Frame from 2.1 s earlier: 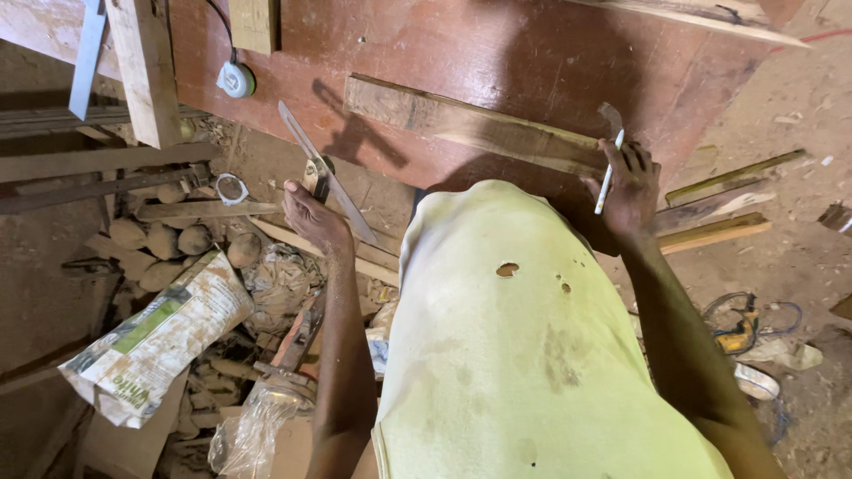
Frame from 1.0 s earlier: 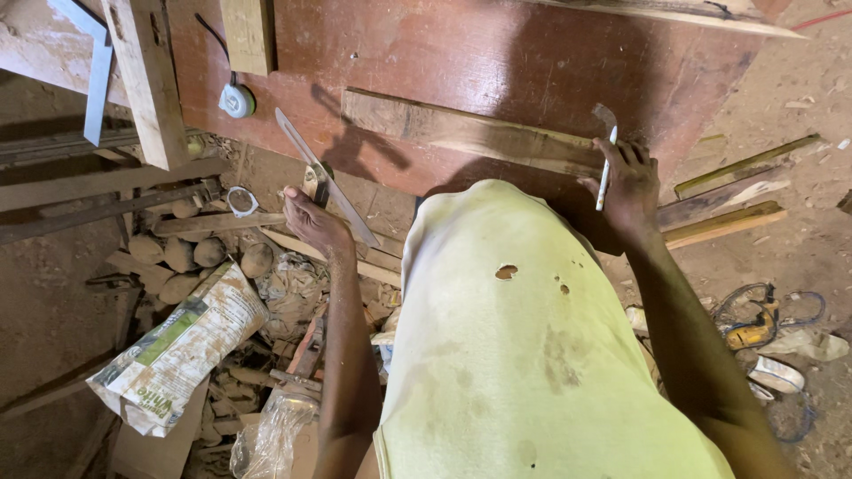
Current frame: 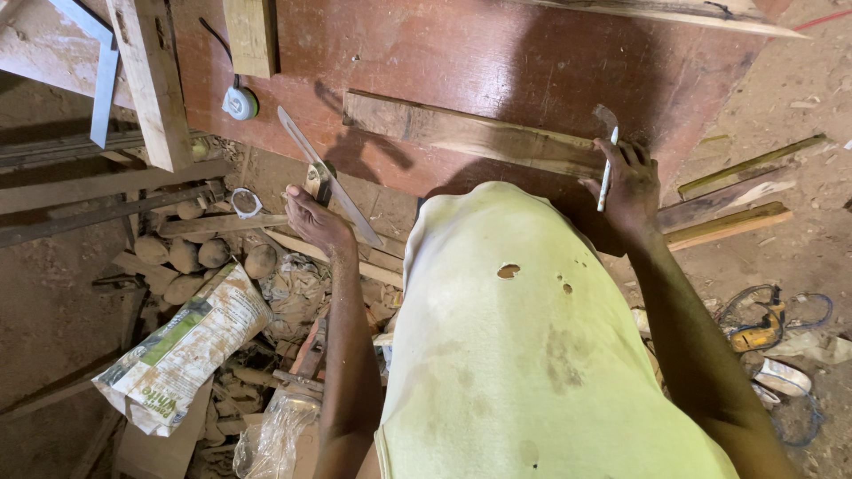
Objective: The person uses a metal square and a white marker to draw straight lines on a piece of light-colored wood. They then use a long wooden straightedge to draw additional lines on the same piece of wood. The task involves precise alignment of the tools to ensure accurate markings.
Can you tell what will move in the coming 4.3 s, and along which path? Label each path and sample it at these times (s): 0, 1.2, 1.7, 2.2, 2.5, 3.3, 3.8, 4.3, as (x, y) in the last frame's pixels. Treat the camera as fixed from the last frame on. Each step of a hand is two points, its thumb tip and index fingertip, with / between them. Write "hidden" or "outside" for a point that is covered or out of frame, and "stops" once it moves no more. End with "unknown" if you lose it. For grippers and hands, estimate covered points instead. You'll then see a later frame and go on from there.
metal bevel square with wooden handle: (322, 173) (325, 172) (323, 166) (323, 165) (325, 166) (330, 161) (334, 150) (337, 112)
white marker: (607, 169) (611, 172) (607, 165) (611, 165) (613, 164) (614, 166) (616, 169) (622, 159)
left hand: (294, 191)/(308, 188) (296, 190)/(312, 189) (294, 185)/(310, 186) (294, 184)/(308, 185) (296, 184)/(312, 185) (300, 178)/(315, 178) (303, 167)/(320, 170) (300, 120)/(319, 129)
right hand: (584, 184)/(600, 142) (586, 179)/(607, 140) (582, 180)/(602, 138) (586, 180)/(604, 137) (589, 178)/(604, 136) (591, 180)/(607, 138) (594, 183)/(610, 142) (602, 180)/(616, 136)

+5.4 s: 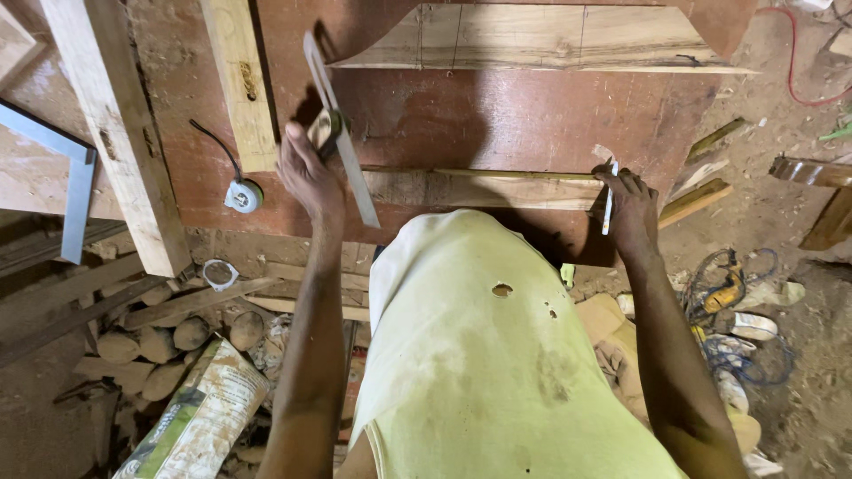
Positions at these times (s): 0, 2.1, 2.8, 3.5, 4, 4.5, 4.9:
metal bevel square with wooden handle: (332, 125) outside outside hidden hidden hidden hidden
white marker: (610, 198) (616, 27) outside (541, 187) (596, 166) (602, 99) (602, 91)
narrow flat wooden plank: (483, 189) (483, 189) (483, 189) (512, 187) (568, 176) (576, 119) (579, 112)
light wooden board with curved pointed ends: (539, 39) (527, 13) (479, 7) (477, 12) (473, 34) (402, 53) (402, 46)
left hand: (298, 130)/(309, 122) (439, 25)/outside (422, 123)/(387, 87) (422, 149)/(389, 124) (427, 149)/(383, 102) (411, 144)/(360, 137) (404, 139)/(357, 138)
right hand: (592, 214)/(600, 173) (596, 75)/outside (556, 24)/outside (525, 206)/(519, 165) (596, 171)/(570, 145) (606, 109)/(563, 96) (605, 85)/(568, 91)

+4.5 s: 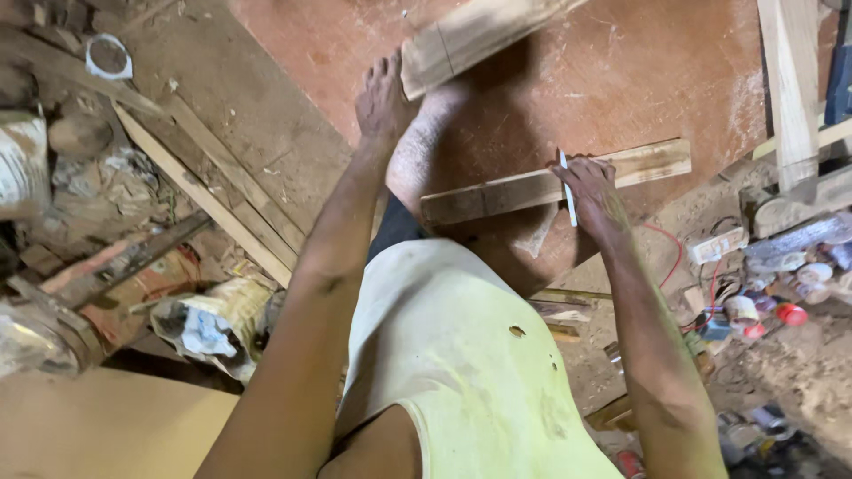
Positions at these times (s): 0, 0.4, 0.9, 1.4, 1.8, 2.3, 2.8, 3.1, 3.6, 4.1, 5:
white marker: (568, 189) (571, 185) (592, 195) (596, 183) (596, 184) (595, 182) (594, 181) (610, 181) (632, 187) (632, 245) (580, 339)
narrow flat wooden plank: (554, 184) (557, 181) (578, 190) (580, 180) (582, 183) (581, 182) (579, 179) (597, 179) (630, 172) (647, 251) (647, 251)
light wooden board with curved pointed ends: (513, 19) (521, 11) (517, 14) (511, 6) (517, 6) outside (502, 1) (475, 16) (597, 95) stops
left hand: (422, 96)/(394, 46) (421, 87)/(391, 44) (420, 93)/(389, 56) (445, 62)/(406, 9) (439, 56)/outside (454, 71)/(426, 1) (454, 69)/(420, 1) (450, 69)/outside (485, 176)/(474, 124) (514, 276)/(514, 220) (441, 14)/outside
right hand: (563, 198)/(552, 166) (574, 184)/(554, 166) (583, 210)/(576, 175) (588, 195)/(580, 163) (594, 190)/(581, 165) (586, 194)/(581, 162) (591, 184)/(580, 161) (603, 187)/(597, 161) (630, 197)/(617, 167) (614, 232)/(644, 216) (588, 320)/(584, 313)

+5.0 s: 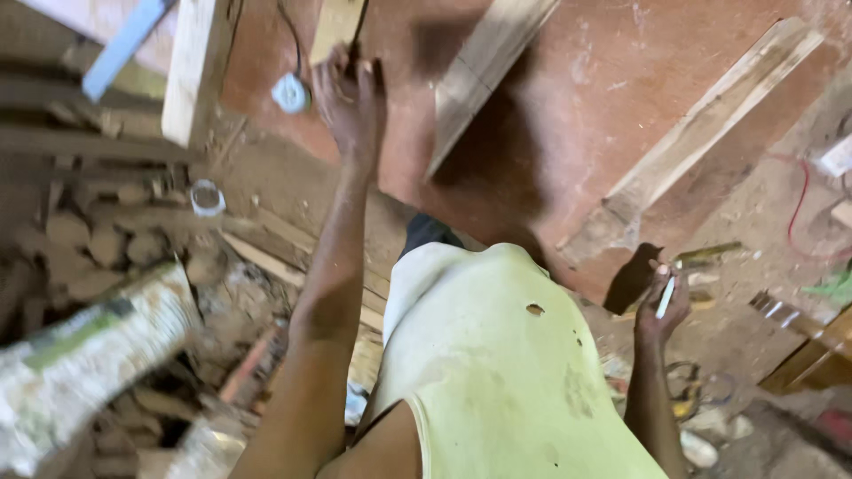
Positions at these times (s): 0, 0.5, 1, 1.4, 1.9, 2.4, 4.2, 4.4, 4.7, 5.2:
white marker: (666, 295) (579, 318) (573, 309) (575, 294) (574, 296) (571, 294) (557, 301) (551, 320) (537, 316) (529, 311)
yellowish wooden beam with mortises: (339, 20) (339, 20) (339, 20) (339, 20) (339, 20) (339, 20) outside outside outside outside
right hand: (664, 273)/(661, 266) (591, 296)/(583, 292) (571, 286)/(573, 282) (568, 273)/(572, 268) (569, 266)/(566, 265) (567, 265)/(562, 262) (555, 260)/(544, 260) (550, 258)/(541, 259) (542, 250)/(535, 250) (531, 269)/(528, 266)

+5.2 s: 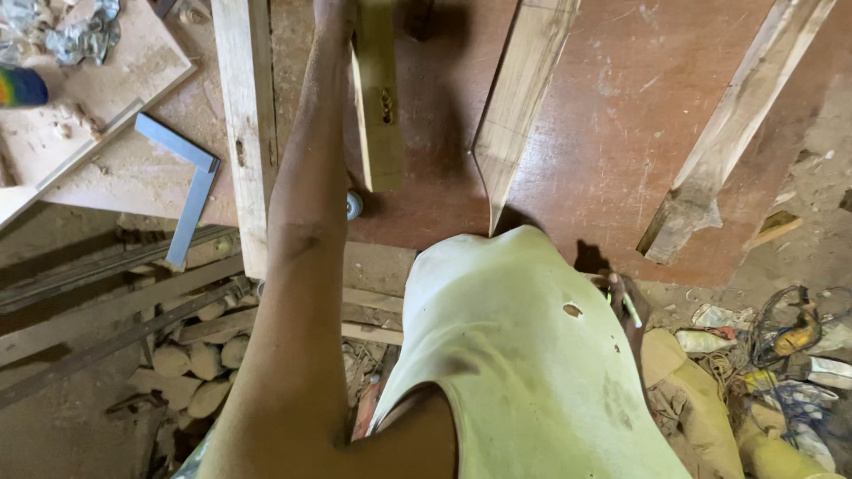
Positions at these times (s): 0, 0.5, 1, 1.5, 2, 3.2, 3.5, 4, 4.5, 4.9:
white marker: (630, 307) (627, 212) (675, 214) (712, 297) (730, 328) (749, 275) (754, 272) (762, 276) (765, 268) (763, 261)
yellowish wooden beam with mortises: (375, 53) (448, 52) (504, 70) (540, 179) (550, 245) (567, 218) (573, 222) (578, 227) (581, 223) (578, 215)
left hand: outside outside (496, 41)/(440, 14) (360, 67)/(377, 39) (376, 159)/(388, 143) (405, 124)/(418, 122) (408, 125)/(421, 126) (418, 122)/(428, 130) stops
right hand: (614, 265)/(611, 261) (574, 219)/(610, 172) (618, 210)/(660, 175) (659, 291)/(680, 264) (683, 313)/(704, 299) (709, 270)/(730, 265) (714, 270)/(735, 263) (726, 274)/(740, 264) (729, 269)/(749, 258) (728, 260)/(743, 250)

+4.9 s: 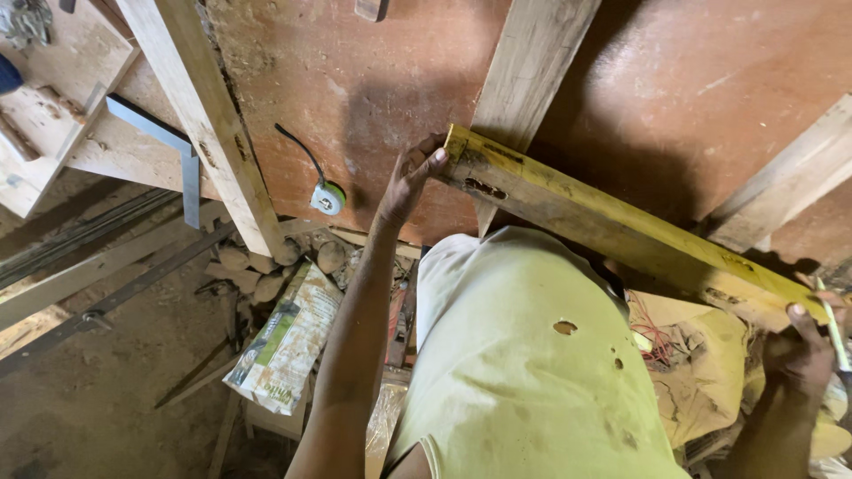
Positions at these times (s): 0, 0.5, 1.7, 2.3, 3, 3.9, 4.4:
white marker: (833, 329) (812, 338) hidden hidden hidden hidden hidden
yellowish wooden beam with mortises: (628, 234) (624, 230) (631, 145) (631, 135) (627, 132) (595, 150) (578, 189)
left hand: (442, 154)/(457, 139) (444, 153)/(460, 138) (457, 72)/(473, 70) (466, 45)/(470, 18) (461, 34)/(467, 11) (426, 83)/(434, 68) (412, 138)/(421, 127)
right hand: (791, 316)/(814, 306) (798, 301)/(793, 280) outside outside/(844, 206) outside/(837, 209) (825, 234)/(805, 215) (801, 255)/(777, 241)

